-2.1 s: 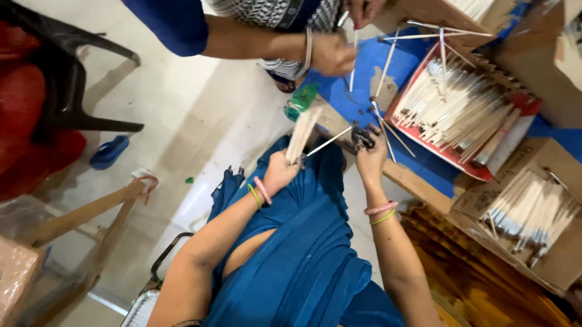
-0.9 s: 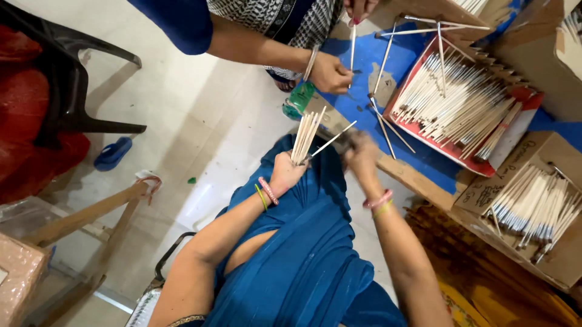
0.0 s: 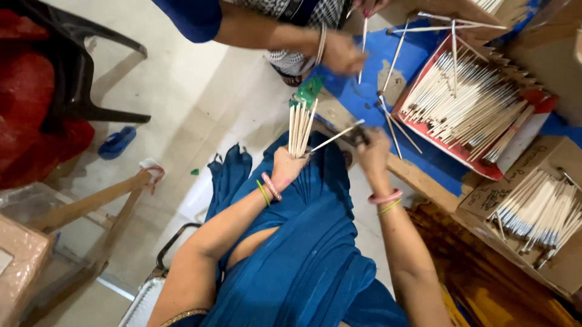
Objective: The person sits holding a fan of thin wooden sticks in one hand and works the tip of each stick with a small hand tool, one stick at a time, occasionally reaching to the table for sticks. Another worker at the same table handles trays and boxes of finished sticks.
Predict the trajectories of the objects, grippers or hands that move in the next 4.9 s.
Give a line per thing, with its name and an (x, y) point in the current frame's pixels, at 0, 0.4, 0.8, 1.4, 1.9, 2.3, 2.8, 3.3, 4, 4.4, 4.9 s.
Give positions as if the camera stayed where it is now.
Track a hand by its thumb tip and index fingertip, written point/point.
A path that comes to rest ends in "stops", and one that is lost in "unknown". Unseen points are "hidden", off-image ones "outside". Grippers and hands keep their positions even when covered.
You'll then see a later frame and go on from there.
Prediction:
bundle of thin wooden sticks: (300, 130) (301, 125) (307, 130) (321, 142) (307, 128) (299, 132) (318, 150) (302, 130) (328, 122) (328, 116) (316, 115)
small dark scraping tool: (358, 135) (334, 150) (349, 146) (344, 150) (356, 150) (328, 152) (360, 141) (320, 153) (371, 142) (383, 141) (386, 147)
left hand: (309, 155)/(309, 150) (311, 151)/(313, 147) (311, 152)/(314, 148) (313, 155)/(314, 151) (318, 154)/(321, 153) (306, 157)/(308, 153) (309, 162)/(312, 155) (305, 157)/(309, 151) (336, 148)/(334, 142) (339, 140)/(340, 137) (328, 139)/(332, 137)
right hand: (355, 142)/(354, 136) (341, 151)/(340, 139) (347, 153)/(344, 144) (346, 154)/(346, 146) (351, 154)/(350, 146) (336, 156)/(336, 145) (353, 153)/(351, 145) (336, 157)/(334, 152) (362, 141)/(362, 137) (375, 139)/(380, 132) (381, 144)/(385, 135)

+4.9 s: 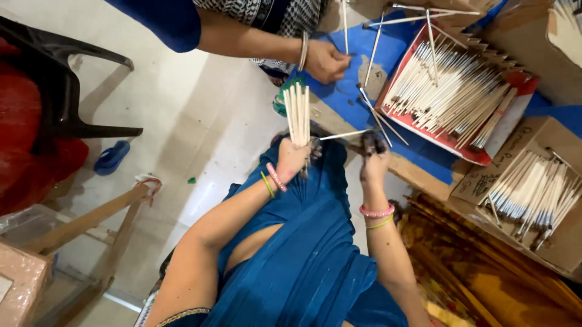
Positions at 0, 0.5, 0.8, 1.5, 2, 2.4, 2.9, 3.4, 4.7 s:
bundle of thin wooden sticks: (298, 117) (289, 118) (302, 120) (295, 141) (281, 142) (284, 143) (287, 143) (284, 148) (294, 148)
small dark scraping tool: (372, 142) (331, 146) (331, 152) (328, 154) (340, 143) (320, 163) (329, 155) (325, 162) (339, 146)
left hand: (313, 140)/(316, 137) (306, 142)/(309, 143) (313, 145)/(314, 150) (304, 169)/(307, 161) (292, 165)/(296, 167) (297, 164)/(300, 167) (300, 163)/(303, 166) (298, 169)/(302, 169) (296, 171)/(296, 170)
right hand: (367, 140)/(370, 130) (334, 148)/(335, 138) (333, 154)/(333, 144) (323, 156)/(319, 152) (342, 150)/(340, 139) (319, 166)/(319, 159) (325, 160)/(324, 151) (322, 163)/(323, 156) (333, 158)/(333, 153)

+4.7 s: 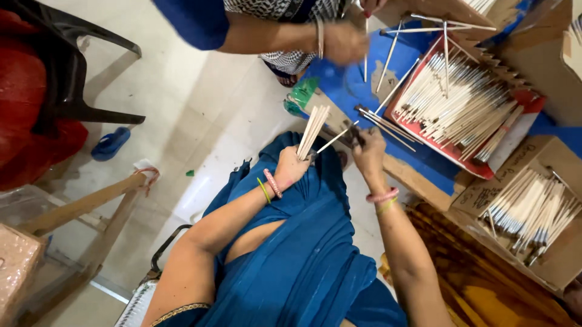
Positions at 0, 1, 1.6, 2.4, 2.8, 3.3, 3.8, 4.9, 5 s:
bundle of thin wooden sticks: (311, 134) (302, 130) (309, 133) (289, 128) (294, 131) (309, 138) (310, 139) (308, 132) (311, 131)
small dark scraping tool: (356, 134) (345, 131) (347, 133) (320, 155) (330, 155) (331, 155) (351, 141) (389, 135) (348, 143)
left hand: (312, 156)/(311, 156) (305, 155)/(306, 154) (305, 157)/(306, 153) (302, 152)/(304, 157) (304, 156)/(305, 155) (308, 156)/(307, 151) (305, 155)/(305, 152) (307, 151)/(313, 144) (310, 152)/(315, 150)
right hand: (349, 146)/(350, 141) (340, 148)/(336, 140) (342, 150)/(339, 138) (330, 155)/(329, 152) (334, 152)/(333, 146) (332, 154)/(330, 146) (347, 142)/(347, 137) (385, 136)/(382, 129) (349, 144)/(346, 135)

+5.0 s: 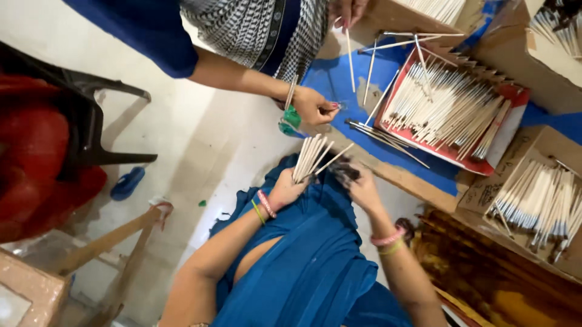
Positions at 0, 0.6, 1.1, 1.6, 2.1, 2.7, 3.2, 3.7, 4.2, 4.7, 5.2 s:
bundle of thin wooden sticks: (308, 159) (301, 145) (298, 146) (303, 151) (293, 151) (291, 150) (284, 147) (281, 148) (282, 149) (284, 148) (281, 141)
small dark scraping tool: (345, 169) (365, 132) (324, 164) (341, 152) (330, 165) (326, 162) (423, 107) (355, 143) (329, 144) (315, 169) (352, 146)
left hand: (309, 179)/(314, 176) (303, 172)/(305, 171) (304, 171)/(306, 172) (304, 175)/(305, 171) (299, 175)/(301, 178) (295, 176)/(299, 178) (297, 168)/(297, 171) (294, 169)/(297, 166) (292, 171)/(295, 174) (293, 171)/(297, 175) (295, 168)/(298, 166)
right hand: (345, 170)/(342, 161) (355, 141)/(352, 132) (328, 166)/(327, 162) (333, 161)/(332, 150) (331, 164)/(329, 159) (330, 162)/(328, 155) (418, 104)/(421, 103) (357, 140)/(356, 133) (323, 157)/(321, 150) (322, 168)/(320, 169) (360, 148)/(357, 140)

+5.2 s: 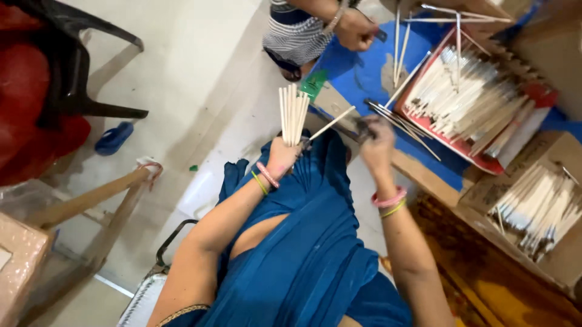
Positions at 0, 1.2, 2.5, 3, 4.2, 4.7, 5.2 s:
bundle of thin wooden sticks: (293, 116) (298, 122) (298, 127) (304, 131) (293, 126) (294, 124) (304, 127)
small dark scraping tool: (365, 130) (320, 150) (357, 129) (360, 135) (357, 126) (328, 150) (348, 136)
right hand: (372, 132)/(371, 124) (327, 153)/(327, 146) (353, 132)/(356, 127) (357, 136)/(359, 129) (352, 131)/(354, 125) (331, 153)/(330, 148) (340, 146)/(342, 143)

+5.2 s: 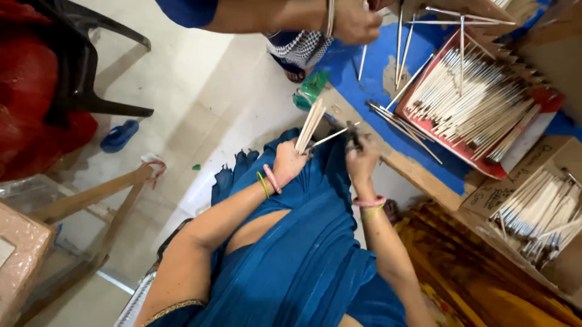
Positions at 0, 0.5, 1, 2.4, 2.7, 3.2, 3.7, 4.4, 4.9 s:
bundle of thin wooden sticks: (309, 127) (315, 134) (326, 145) (306, 125) (310, 130) (314, 135) (321, 143) (321, 140) (302, 128)
small dark scraping tool: (354, 137) (334, 153) (347, 148) (328, 154) (325, 156) (347, 148) (348, 149) (346, 149) (344, 151)
right hand: (345, 148)/(347, 145) (333, 155)/(333, 149) (341, 145)/(344, 141) (331, 154)/(330, 144) (327, 157)/(328, 149) (343, 150)/(343, 142) (347, 147)/(349, 141) (345, 149)/(345, 142) (338, 154)/(339, 146)

